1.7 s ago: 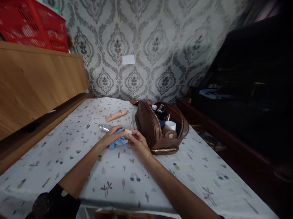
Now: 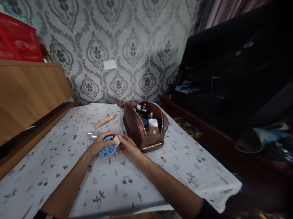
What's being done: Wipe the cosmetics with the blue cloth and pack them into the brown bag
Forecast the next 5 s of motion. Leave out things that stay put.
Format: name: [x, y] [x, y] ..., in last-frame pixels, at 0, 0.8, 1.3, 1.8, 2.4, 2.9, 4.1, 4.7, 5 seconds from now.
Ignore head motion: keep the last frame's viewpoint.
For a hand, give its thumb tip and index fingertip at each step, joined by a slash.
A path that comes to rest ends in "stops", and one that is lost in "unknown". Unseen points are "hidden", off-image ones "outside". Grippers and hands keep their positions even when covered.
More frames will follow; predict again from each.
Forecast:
blue cloth: [108, 148] [105, 143] [108, 145] [109, 146] [110, 148] [108, 142] [99, 135] stops
small round yellow jar: [117, 140] [122, 140] [145, 121] [146, 125] hidden hidden hidden hidden hidden
metallic pink tube with silver cap: [94, 136] [94, 136] [94, 136] [94, 136] [94, 136] [94, 136] [106, 141] stops
left hand: [115, 141]/[118, 134] [110, 131]/[111, 130] [115, 135]/[116, 136] [116, 137]/[117, 137] [117, 137]/[118, 138] [113, 131]/[113, 133] [98, 129]/[99, 129] [98, 129]/[98, 131] [98, 129]/[98, 132]
right hand: [119, 135]/[118, 137] [123, 143]/[119, 134] [145, 123]/[143, 118] [147, 128]/[145, 125] [146, 130]/[145, 126] [150, 115]/[145, 117] [149, 126]/[142, 124] [148, 130]/[144, 127] [148, 132]/[143, 126]

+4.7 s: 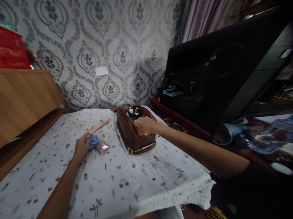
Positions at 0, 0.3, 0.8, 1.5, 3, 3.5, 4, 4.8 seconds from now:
blue cloth: [93, 141] [93, 141] [94, 141] [94, 141] [84, 141] [93, 138] [90, 141] [91, 147]
metallic pink tube with silver cap: [101, 147] [101, 147] [101, 147] [101, 147] [98, 145] [98, 144] [102, 146] [106, 133]
left hand: [93, 135]/[93, 138] [93, 135]/[92, 138] [93, 135]/[93, 138] [93, 135]/[93, 138] [83, 134]/[84, 134] [97, 137]/[94, 131] [94, 135]/[93, 134] [93, 131]/[94, 134]
right hand: [140, 132]/[137, 130] [141, 134]/[136, 129] [139, 134]/[135, 130] [140, 135]/[136, 132] [109, 159]/[105, 154] [101, 152]/[99, 144] [104, 148]/[104, 140] [102, 142]/[103, 137]

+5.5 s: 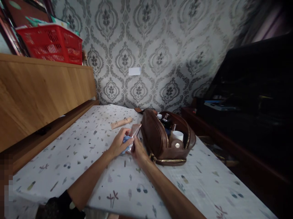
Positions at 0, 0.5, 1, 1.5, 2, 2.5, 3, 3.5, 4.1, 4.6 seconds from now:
blue cloth: [126, 144] [120, 138] [111, 137] [126, 139] [113, 130] [114, 135] [127, 138] [115, 131] [127, 137] [116, 131]
metallic pink tube with silver cap: [133, 136] [126, 148] [123, 143] [130, 148] [122, 145] [125, 144] [131, 140] [125, 143] [130, 140] [125, 144]
left hand: [132, 138]/[132, 132] [121, 128]/[120, 125] [111, 123]/[111, 130] [128, 134]/[129, 136] [116, 126]/[116, 128] [116, 126]/[116, 128] [129, 135]/[131, 133] [118, 128]/[119, 127] [129, 135]/[131, 133] [118, 127]/[119, 126]

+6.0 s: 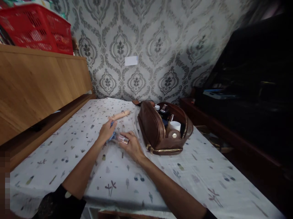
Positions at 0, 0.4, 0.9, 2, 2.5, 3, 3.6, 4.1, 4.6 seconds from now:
blue cloth: [112, 131] [110, 130] [106, 123] [106, 132] [107, 132] [106, 124] [111, 127] [100, 127] [104, 122]
metallic pink tube with silver cap: [120, 138] [121, 133] [118, 132] [116, 134] [116, 135] [116, 137] [117, 138] [115, 130] [119, 130]
left hand: [115, 122]/[116, 123] [112, 119]/[114, 122] [109, 119]/[110, 123] [108, 120]/[109, 124] [109, 120]/[110, 123] [109, 119]/[109, 125] [114, 122]/[114, 126] [100, 115]/[101, 117] [108, 108]/[107, 110]
right hand: [119, 142]/[118, 134] [128, 128]/[129, 133] [124, 132]/[123, 130] [122, 136]/[124, 125] [126, 131]/[125, 129] [123, 135]/[122, 133] [120, 137]/[120, 140] [123, 133]/[123, 138] [120, 140]/[121, 134]

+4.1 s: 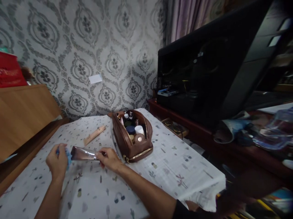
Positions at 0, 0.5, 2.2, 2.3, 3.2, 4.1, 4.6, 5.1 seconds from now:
blue cloth: [68, 158] [72, 150] hidden hidden [115, 123] hidden hidden hidden
metallic pink tube with silver cap: [84, 155] [87, 154] [131, 113] [130, 115] [126, 123] hidden hidden hidden
left hand: [64, 144]/[68, 145] [73, 134]/[73, 136] unknown
right hand: [95, 155]/[96, 159] [90, 165]/[92, 156] [132, 118]/[133, 115] [130, 119]/[130, 116] [129, 129]/[128, 128] [130, 130]/[128, 126] [126, 120]/[126, 120] [124, 119]/[121, 118]

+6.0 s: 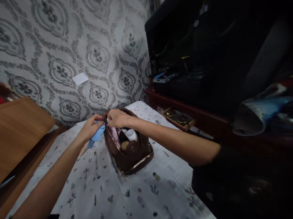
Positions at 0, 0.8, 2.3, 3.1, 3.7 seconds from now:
blue cloth: [97, 135] [103, 138] [77, 185] stops
left hand: [104, 121]/[103, 120] [104, 123]/[105, 121] [77, 168]/[81, 168] stops
right hand: [111, 126]/[109, 125] [114, 122]/[111, 123] [116, 129]/[117, 126] [120, 126]/[116, 127] [113, 130]/[109, 128]

